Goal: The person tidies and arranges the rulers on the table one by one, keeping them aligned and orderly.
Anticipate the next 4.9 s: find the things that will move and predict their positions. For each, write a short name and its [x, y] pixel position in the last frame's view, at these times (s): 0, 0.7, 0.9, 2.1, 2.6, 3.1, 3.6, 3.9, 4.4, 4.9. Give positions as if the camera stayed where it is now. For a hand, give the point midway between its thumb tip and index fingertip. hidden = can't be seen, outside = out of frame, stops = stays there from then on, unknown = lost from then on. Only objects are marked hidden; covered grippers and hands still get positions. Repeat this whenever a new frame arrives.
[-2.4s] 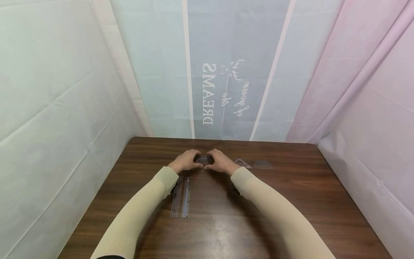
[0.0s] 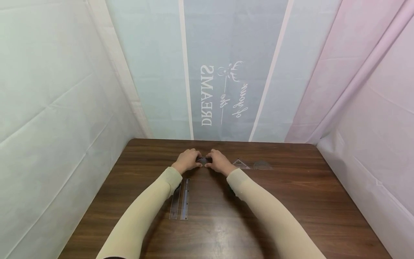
clear purple-tinted protractor: [203, 162] [203, 162] [203, 163] [204, 170] [204, 177] [204, 184] [203, 193] [204, 197] [203, 203] [202, 207]
left hand: [204, 163] [204, 163] [204, 164] [204, 171] [205, 178] [205, 184] [205, 193] [205, 197] [204, 203] [203, 208]
right hand: [208, 163] [208, 163] [208, 165] [210, 173] [211, 179] [211, 186] [211, 195] [211, 199] [211, 207] [209, 211]

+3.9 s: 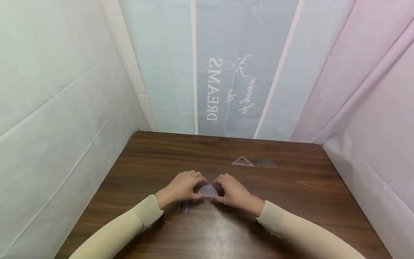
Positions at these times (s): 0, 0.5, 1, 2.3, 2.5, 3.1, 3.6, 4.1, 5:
clear purple-tinted protractor: [208, 191] [207, 198] [206, 202] stops
left hand: [208, 192] [207, 198] [206, 202] [206, 206] stops
right hand: [215, 194] [214, 201] [213, 205] stops

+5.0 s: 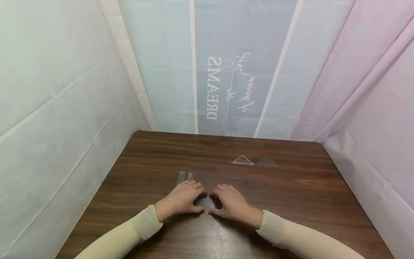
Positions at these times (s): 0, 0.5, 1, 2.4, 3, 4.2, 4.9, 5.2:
left hand: [208, 204] [212, 197] [218, 192] [241, 173] [251, 168] [265, 165] stops
right hand: [213, 206] [217, 201] [226, 196] [259, 178] [270, 171] [274, 166] stops

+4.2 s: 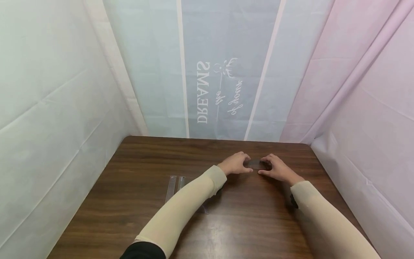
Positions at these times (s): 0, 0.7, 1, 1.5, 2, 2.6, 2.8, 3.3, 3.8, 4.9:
clear gray protractor: [256, 165] [256, 165] [256, 165] [256, 163] [256, 164] [256, 164] [256, 164] [256, 164] [253, 162] [240, 166]
left hand: [255, 166] [257, 165] [256, 165] [257, 166] [256, 166] [256, 165] [256, 165] [257, 165] [254, 162] [240, 166]
right hand: [264, 167] [263, 167] [263, 167] [263, 166] [264, 166] [263, 167] [264, 167] [264, 168] [262, 165] [247, 169]

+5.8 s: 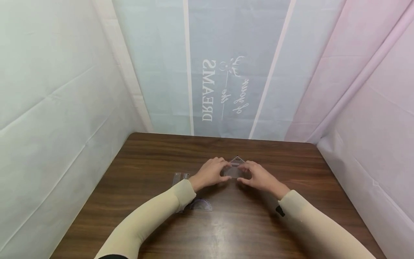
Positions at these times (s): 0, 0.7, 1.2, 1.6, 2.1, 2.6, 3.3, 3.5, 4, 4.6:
clear gray protractor: [234, 173] [228, 182] [227, 189] [226, 195] [225, 200] [225, 202] stops
left hand: [235, 173] [231, 182] [229, 191] [228, 196] [226, 201] [226, 203] stops
right hand: [241, 176] [238, 185] [235, 194] [234, 199] [233, 205] stops

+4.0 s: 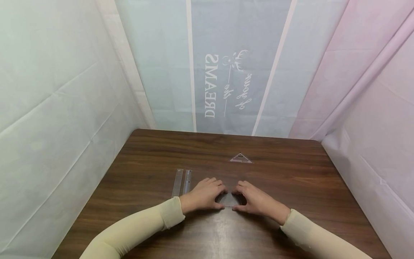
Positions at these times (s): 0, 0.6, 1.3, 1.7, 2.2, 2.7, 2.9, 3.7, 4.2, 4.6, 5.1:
left hand: [229, 202] [229, 203] [229, 202] [229, 202] [229, 202] [229, 198] [230, 194] [232, 172] [233, 164] [233, 162] [235, 160]
right hand: [235, 204] [236, 204] [236, 203] [235, 203] [236, 204] [234, 201] [236, 197] [246, 174] [250, 166] [249, 163] [248, 162]

